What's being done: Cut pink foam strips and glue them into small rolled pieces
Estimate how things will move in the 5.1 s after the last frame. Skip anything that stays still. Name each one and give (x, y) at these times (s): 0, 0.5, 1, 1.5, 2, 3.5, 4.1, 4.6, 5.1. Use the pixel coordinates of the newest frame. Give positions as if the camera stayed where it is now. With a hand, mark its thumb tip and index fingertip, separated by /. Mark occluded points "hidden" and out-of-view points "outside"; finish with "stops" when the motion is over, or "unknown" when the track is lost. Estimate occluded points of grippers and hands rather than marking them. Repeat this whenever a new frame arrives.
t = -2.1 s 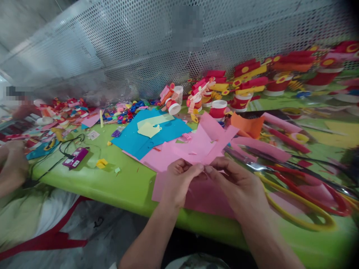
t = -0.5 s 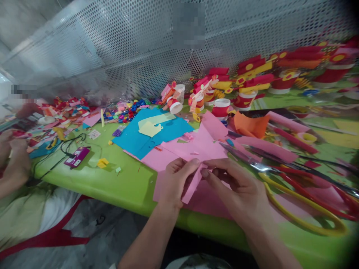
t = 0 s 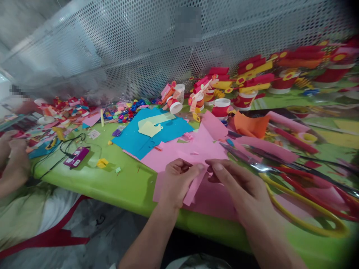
pair of joined pink strips: (203, 168) (205, 169) (206, 168) (205, 165) (205, 171) (208, 169) (212, 168) (210, 166) (210, 166)
left hand: (207, 163)/(201, 166) (213, 165)/(205, 167) (212, 164)/(210, 167) (209, 164)/(207, 167) (202, 164)/(200, 166) (206, 163)/(204, 165) (210, 173)/(210, 162) (210, 170)/(207, 159) (207, 168)/(205, 157)
right hand: (212, 164)/(207, 163) (208, 166)/(207, 168) (210, 165)/(209, 169) (207, 167)/(207, 167) (207, 169)/(208, 175) (207, 165)/(208, 168) (212, 167)/(215, 164) (210, 165)/(213, 165) (211, 163)/(211, 167)

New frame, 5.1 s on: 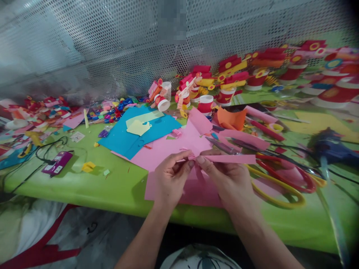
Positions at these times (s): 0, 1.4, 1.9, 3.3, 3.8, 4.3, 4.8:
pair of joined pink strips: (197, 159) (196, 162) (194, 151) (198, 138) (204, 140) (200, 142) (198, 144)
left hand: (195, 161)/(192, 151) (194, 159)/(192, 158) (190, 154)/(189, 151) (198, 135)/(199, 143) (204, 139)/(205, 150) (200, 141)/(200, 146) (199, 142)/(199, 145)
right hand: (197, 156)/(198, 160) (196, 158)/(195, 160) (191, 157)/(193, 161) (195, 147)/(199, 145) (201, 142)/(202, 145) (195, 147)/(198, 149) (197, 148)/(200, 146)

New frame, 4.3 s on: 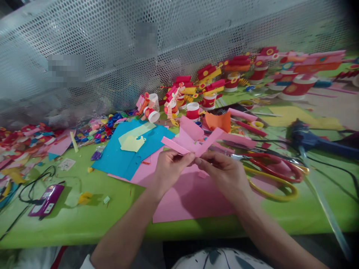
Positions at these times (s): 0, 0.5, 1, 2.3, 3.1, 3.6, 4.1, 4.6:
left hand: (196, 154)/(197, 157) (195, 154)/(196, 156) (194, 152)/(195, 154) (197, 153)/(197, 157) (201, 158)/(199, 157) (199, 155)/(196, 156) (201, 159)/(199, 160) (195, 157)/(194, 157)
right hand: (193, 159)/(195, 160) (195, 160)/(197, 157) (199, 162)/(193, 157) (196, 157)/(197, 159) (200, 155)/(201, 157) stops

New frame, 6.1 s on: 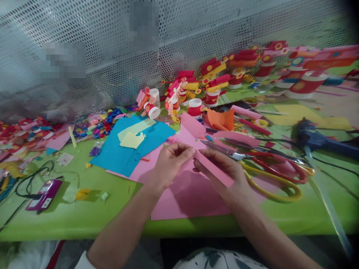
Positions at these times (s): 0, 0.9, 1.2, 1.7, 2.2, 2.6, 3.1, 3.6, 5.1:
left hand: (196, 148)/(195, 151) (202, 153)/(200, 155) (204, 158)/(203, 157) (204, 156)/(202, 159) (202, 152)/(199, 160) (201, 156)/(201, 160) (204, 158)/(202, 159) (199, 156)/(199, 157) (202, 162)/(200, 154)
right hand: (194, 164)/(196, 155) (200, 155)/(199, 156) (202, 155)/(201, 155) (203, 155)/(201, 158) (201, 157)/(201, 157) (198, 161)/(198, 162) (199, 159)/(198, 162) (197, 159)/(197, 158) (201, 157)/(203, 162)

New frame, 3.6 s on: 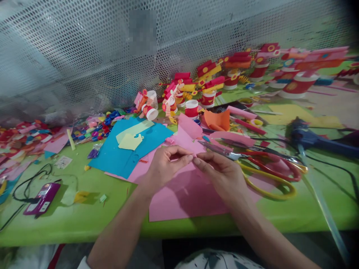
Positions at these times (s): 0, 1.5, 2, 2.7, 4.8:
pair of joined pink strips: (195, 156) (196, 159) (199, 157) (198, 153) (188, 148)
left hand: (195, 157)/(195, 157) (197, 162)/(196, 155) (199, 159)/(196, 156) (197, 156)/(197, 154) (187, 145)/(182, 148)
right hand: (193, 159)/(194, 158) (197, 157)/(199, 163) (197, 158)/(198, 164) (195, 157)/(196, 158) (196, 157)/(207, 138)

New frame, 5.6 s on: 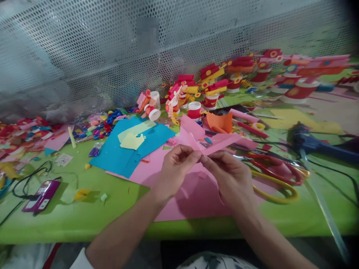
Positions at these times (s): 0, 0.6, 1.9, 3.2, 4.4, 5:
pair of joined pink strips: (203, 152) (198, 154) (195, 157) (198, 154) (197, 162) (202, 161)
left hand: (201, 152)/(197, 156) (198, 153)/(196, 155) (196, 155)/(189, 161) (199, 156)/(199, 160) stops
right hand: (199, 157)/(203, 159) (196, 158)/(199, 157) (202, 158)/(198, 155) (199, 156)/(198, 152) (195, 163)/(197, 165) (200, 161)/(200, 161)

